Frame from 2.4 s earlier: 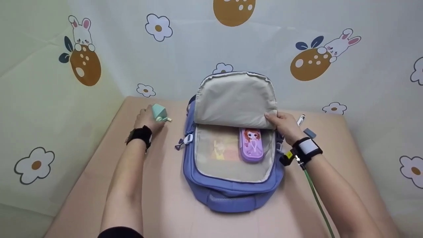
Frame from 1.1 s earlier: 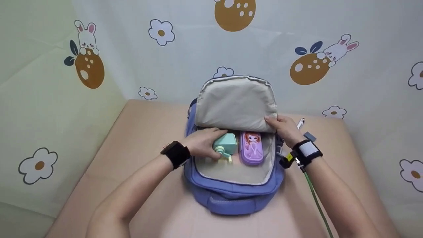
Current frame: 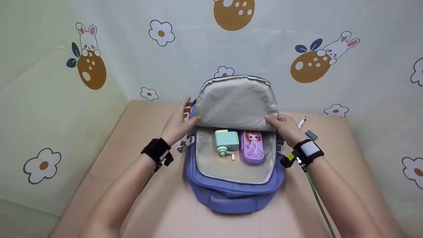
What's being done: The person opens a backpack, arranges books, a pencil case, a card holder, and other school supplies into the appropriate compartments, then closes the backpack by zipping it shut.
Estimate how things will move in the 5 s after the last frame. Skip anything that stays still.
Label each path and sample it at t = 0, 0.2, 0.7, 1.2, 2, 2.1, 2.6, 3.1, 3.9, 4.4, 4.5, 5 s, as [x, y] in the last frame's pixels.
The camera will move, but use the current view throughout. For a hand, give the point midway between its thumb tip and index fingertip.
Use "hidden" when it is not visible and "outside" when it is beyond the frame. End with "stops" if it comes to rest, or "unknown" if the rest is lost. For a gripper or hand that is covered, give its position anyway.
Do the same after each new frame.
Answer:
left hand: [194, 111] [197, 111] [195, 136] [196, 156] [196, 167] [196, 168] [250, 174] [266, 190] [264, 185] [264, 185] [264, 185] [255, 185]
right hand: [263, 121] [264, 122] [273, 132] [276, 152] [268, 166] [268, 166] [272, 164] [275, 136] [277, 140] [278, 150] stops

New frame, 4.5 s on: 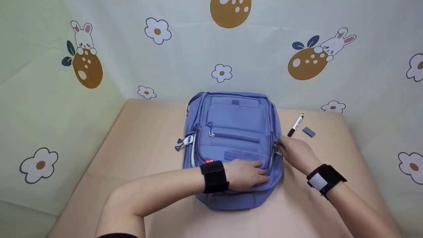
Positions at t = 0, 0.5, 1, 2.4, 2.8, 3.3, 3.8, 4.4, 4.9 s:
left hand: [261, 182] [253, 182] [242, 183] [246, 178] [243, 178] [241, 177] [224, 176] [211, 172] [213, 173]
right hand: [275, 147] [274, 147] [276, 153] [276, 174] [272, 181] [265, 188] [267, 187] [265, 188] [242, 188]

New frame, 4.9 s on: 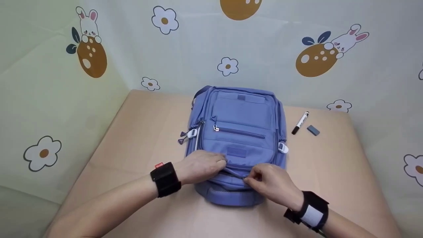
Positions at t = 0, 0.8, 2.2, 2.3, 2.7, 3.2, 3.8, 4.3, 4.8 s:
left hand: [216, 167] [217, 168] [232, 184] [229, 180] [219, 175] [222, 177] [217, 174] [196, 169] [196, 170]
right hand: [245, 183] [249, 170] [251, 177] [251, 177] [249, 176] [237, 178] stops

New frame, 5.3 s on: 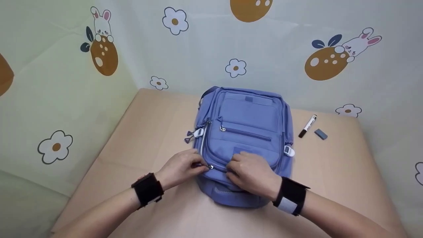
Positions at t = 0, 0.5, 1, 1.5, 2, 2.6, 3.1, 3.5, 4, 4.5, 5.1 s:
left hand: [204, 171] [201, 165] [193, 154] [196, 156] [195, 154] [197, 133] [200, 126] [199, 123] [201, 120] [207, 120] [204, 122]
right hand: [226, 174] [228, 171] [229, 171] [225, 172] [220, 169] [222, 169] [221, 169] [221, 169] [221, 169] [221, 169] [226, 162]

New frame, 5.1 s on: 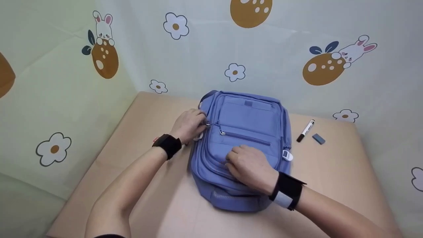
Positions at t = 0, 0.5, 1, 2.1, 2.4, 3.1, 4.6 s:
left hand: [203, 126] [204, 129] [202, 132] [200, 141] [200, 142] [204, 159] [223, 171]
right hand: [225, 165] [232, 169] [232, 169] [254, 176] [255, 175] [256, 174] [268, 173]

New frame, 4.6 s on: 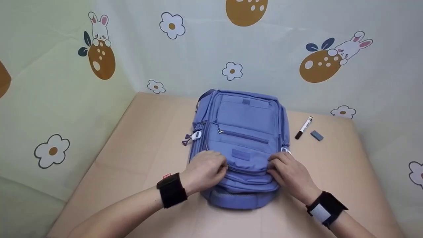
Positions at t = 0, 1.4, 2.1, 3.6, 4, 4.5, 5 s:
left hand: [222, 169] [243, 176] [238, 178] [218, 163] [218, 163] [234, 167] [251, 168]
right hand: [267, 170] [272, 164] [273, 166] [268, 178] [280, 170] stops

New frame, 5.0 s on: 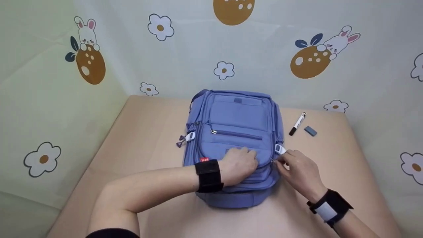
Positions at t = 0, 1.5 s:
right hand: [275, 164] [277, 139]

